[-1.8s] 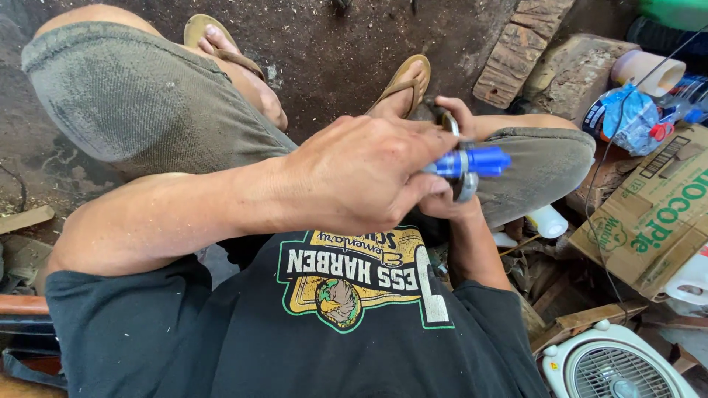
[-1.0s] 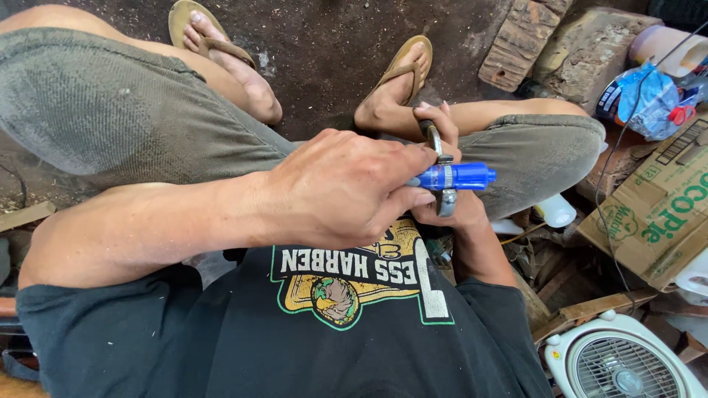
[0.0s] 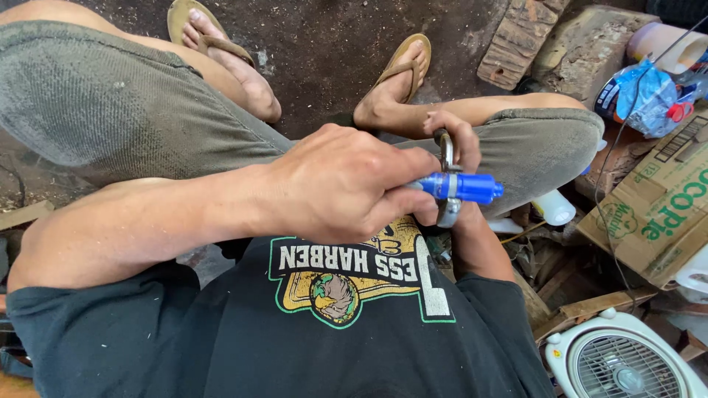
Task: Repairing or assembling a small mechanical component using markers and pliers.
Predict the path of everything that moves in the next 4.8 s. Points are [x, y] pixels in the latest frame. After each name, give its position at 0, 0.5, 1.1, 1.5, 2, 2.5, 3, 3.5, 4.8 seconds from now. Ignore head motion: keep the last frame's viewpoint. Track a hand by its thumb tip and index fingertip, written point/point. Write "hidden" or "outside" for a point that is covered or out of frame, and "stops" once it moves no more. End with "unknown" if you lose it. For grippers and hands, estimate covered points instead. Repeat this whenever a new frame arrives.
blue and grey marker: [434, 185] [445, 159] [404, 104] [422, 136] [400, 160] [372, 106] [378, 101] [399, 143] [417, 178]
blue marker cap: [479, 189] [491, 158] [472, 89] [471, 144] [450, 166] [565, 41] hidden hidden [308, 114]
groove-joint pliers with black handles: [447, 160] [461, 153] [477, 138] [558, 125] [496, 124] [560, 76] [428, 27] [454, 87] [466, 98]
left hand: [428, 208]/[428, 197] [424, 167]/[445, 125] [415, 131]/[420, 102] [420, 154]/[433, 112] [405, 170]/[436, 140] [381, 127]/[385, 92] [392, 121]/[394, 85] [403, 165]/[416, 118] [409, 203]/[417, 156]
right hand: [411, 205]/[452, 123] [410, 181]/[448, 117] [457, 169]/[476, 140] [488, 165]/[486, 114] [435, 179]/[438, 148] [545, 46]/[541, 50] [425, 61]/[433, 40] [425, 97]/[439, 48] [423, 90]/[444, 86]

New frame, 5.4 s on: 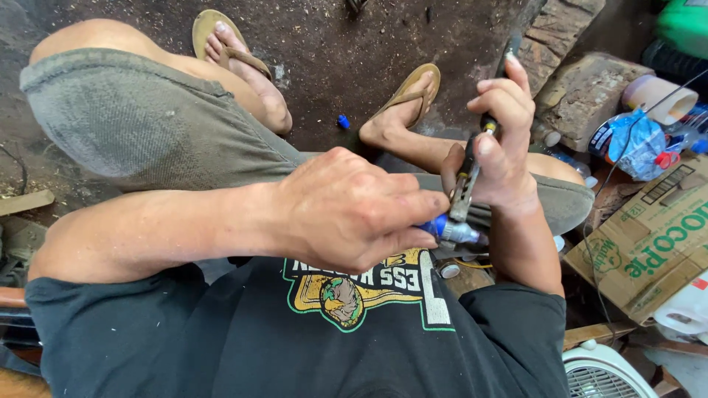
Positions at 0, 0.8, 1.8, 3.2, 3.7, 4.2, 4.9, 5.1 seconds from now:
blue and grey marker: [436, 227] [445, 214] [441, 193] [440, 193] [434, 233] [432, 225] [458, 191] [447, 170]
groove-joint pliers with black handles: [476, 155] [463, 174] [464, 149] [479, 155] [487, 171] [493, 163] [483, 159] [468, 154]
left hand: [426, 248]/[439, 208] [422, 217]/[443, 185] [437, 210]/[444, 169] [438, 213]/[457, 160] [426, 251]/[430, 214] [430, 241]/[421, 220] [454, 222]/[472, 171] [440, 193]/[453, 149]
right hand: [457, 137]/[485, 135] [409, 191]/[461, 135] [430, 151]/[476, 125] [448, 141]/[478, 124] [441, 160]/[476, 172] [461, 148]/[478, 165] [453, 155]/[483, 131] [427, 194]/[465, 118]

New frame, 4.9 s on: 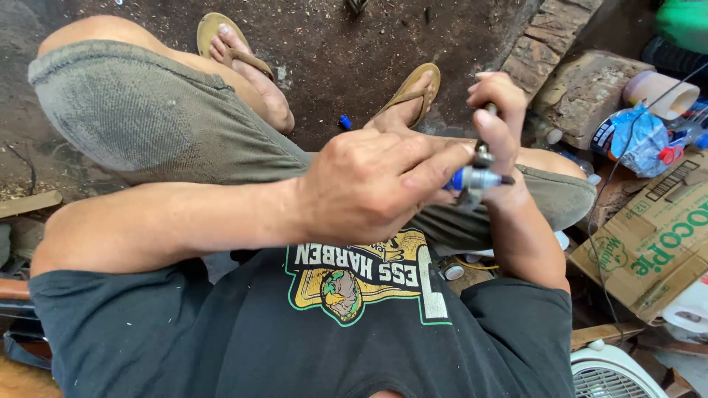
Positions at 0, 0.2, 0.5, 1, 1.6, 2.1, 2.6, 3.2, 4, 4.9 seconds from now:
blue and grey marker: [456, 178] [444, 157] [416, 128] [426, 144] [428, 171] [437, 195] [435, 202] [446, 212] [522, 242] [562, 197]
groove-joint pliers with black handles: [482, 149] [466, 143] [446, 147] [535, 151] [573, 167] [550, 173] [545, 175] [494, 165] [558, 195] [565, 167]
left hand: [452, 210]/[469, 157] [438, 181]/[450, 136] [420, 142]/[425, 121] [420, 153]/[429, 132] [425, 190]/[418, 156] [431, 212]/[422, 183] [430, 218]/[416, 193] [444, 222]/[447, 208] [530, 269]/[485, 239] [555, 221]/[572, 178]
right hand: [452, 146]/[481, 119] [426, 185]/[463, 107] [423, 166]/[428, 109] [539, 190]/[553, 135] [607, 193]/[613, 155] [562, 187]/[568, 172] [541, 175]/[549, 165] [460, 166]/[482, 157] [526, 183]/[569, 188] [507, 175]/[565, 165]

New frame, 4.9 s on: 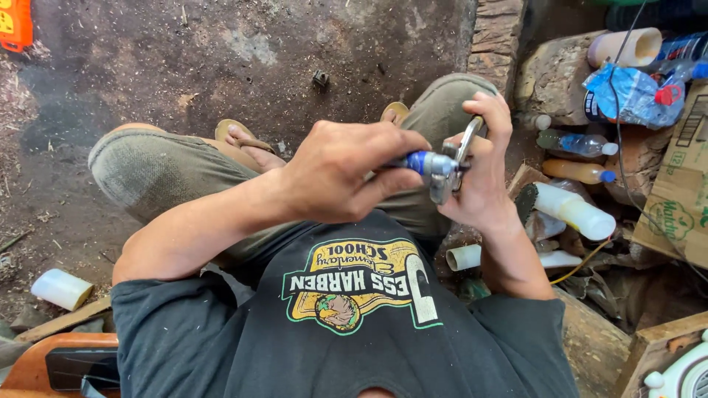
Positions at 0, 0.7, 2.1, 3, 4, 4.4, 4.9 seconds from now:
blue and grey marker: [415, 161] [343, 85] [321, 85] [304, 48] [366, 175] [385, 212] [384, 213]
groove-joint pliers with black handles: [465, 144] [454, 60] [419, 44] [418, 121] [416, 141] [441, 152] [437, 145]
left hand: [417, 181]/[417, 146] [372, 110]/[362, 87] [355, 99]/[358, 66] [298, 72]/[294, 62] [358, 198]/[368, 134] [369, 230]/[394, 176] [374, 236]/[389, 186]
right hand: [429, 168]/[457, 142] [453, 112]/[448, 104] [417, 88]/[405, 90] [409, 184]/[397, 172] [383, 172]/[412, 104] [414, 135]/[433, 104] [411, 123]/[454, 117]

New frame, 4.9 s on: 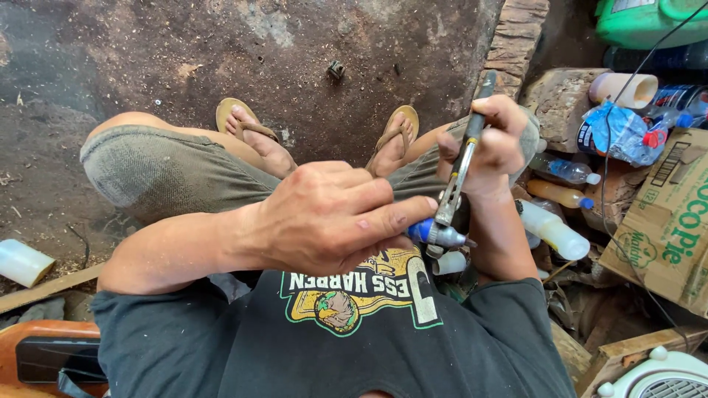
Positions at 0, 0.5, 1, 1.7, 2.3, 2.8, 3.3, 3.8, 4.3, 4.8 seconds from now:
blue and grey marker: [421, 230] [430, 238] [422, 232] [427, 217] [423, 211] [419, 201] [421, 195] [417, 175] [416, 176] [419, 207]
groove-joint pliers with black handles: [465, 160] [466, 175] [454, 176] [444, 177] [444, 172] [444, 164] [450, 159] [448, 138] [446, 142] [452, 161]
left hand: [405, 250]/[433, 205] [426, 264]/[433, 208] [416, 252]/[409, 210] [422, 244]/[431, 197] [425, 238]/[429, 178] [426, 233]/[398, 180] [431, 225]/[389, 179] [411, 194]/[433, 143] [408, 186]/[423, 153] [410, 239]/[420, 197]
right hand: [441, 134]/[488, 135] [451, 124]/[476, 121] [436, 130]/[460, 121] [416, 152]/[435, 127] [413, 151]/[433, 125] [419, 146]/[436, 119] [430, 134]/[446, 113] [441, 120]/[464, 83] [429, 116]/[452, 88] [430, 129]/[451, 112]

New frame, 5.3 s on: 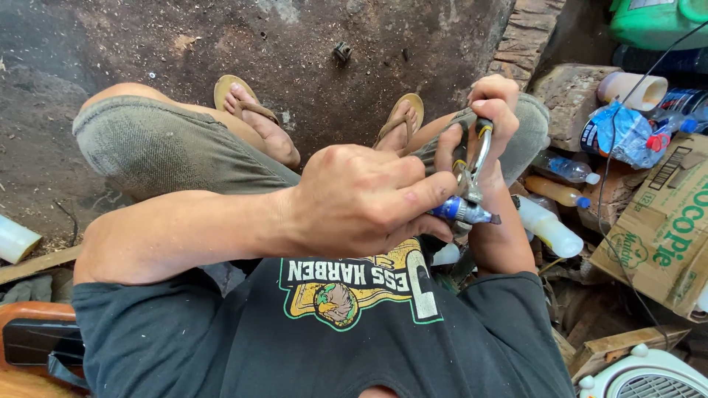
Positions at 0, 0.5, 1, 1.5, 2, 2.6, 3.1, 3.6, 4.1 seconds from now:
blue and grey marker: [446, 208] [438, 203] [439, 205] [436, 200] [451, 195] [460, 176] [418, 86] [433, 127] [394, 126]
groove-joint pliers with black handles: [476, 160] [454, 159] [454, 161] [454, 162] [474, 155] [476, 142] [544, 93] [574, 65] [467, 87]
left hand: [446, 239]/[449, 184] [436, 214]/[444, 173] [432, 207]/[439, 172] [424, 191]/[436, 166] [431, 181]/[466, 156] [446, 172]/[477, 141] [412, 121]/[423, 59] [416, 134]/[433, 107] [393, 142]/[393, 109]
right hand: [451, 116]/[482, 107] [422, 138]/[446, 113] [417, 147]/[439, 119] [419, 151]/[439, 119] [438, 127]/[467, 107] [430, 128]/[463, 101] [530, 85]/[574, 37] [577, 103]/[564, 82] [461, 102]/[474, 94]

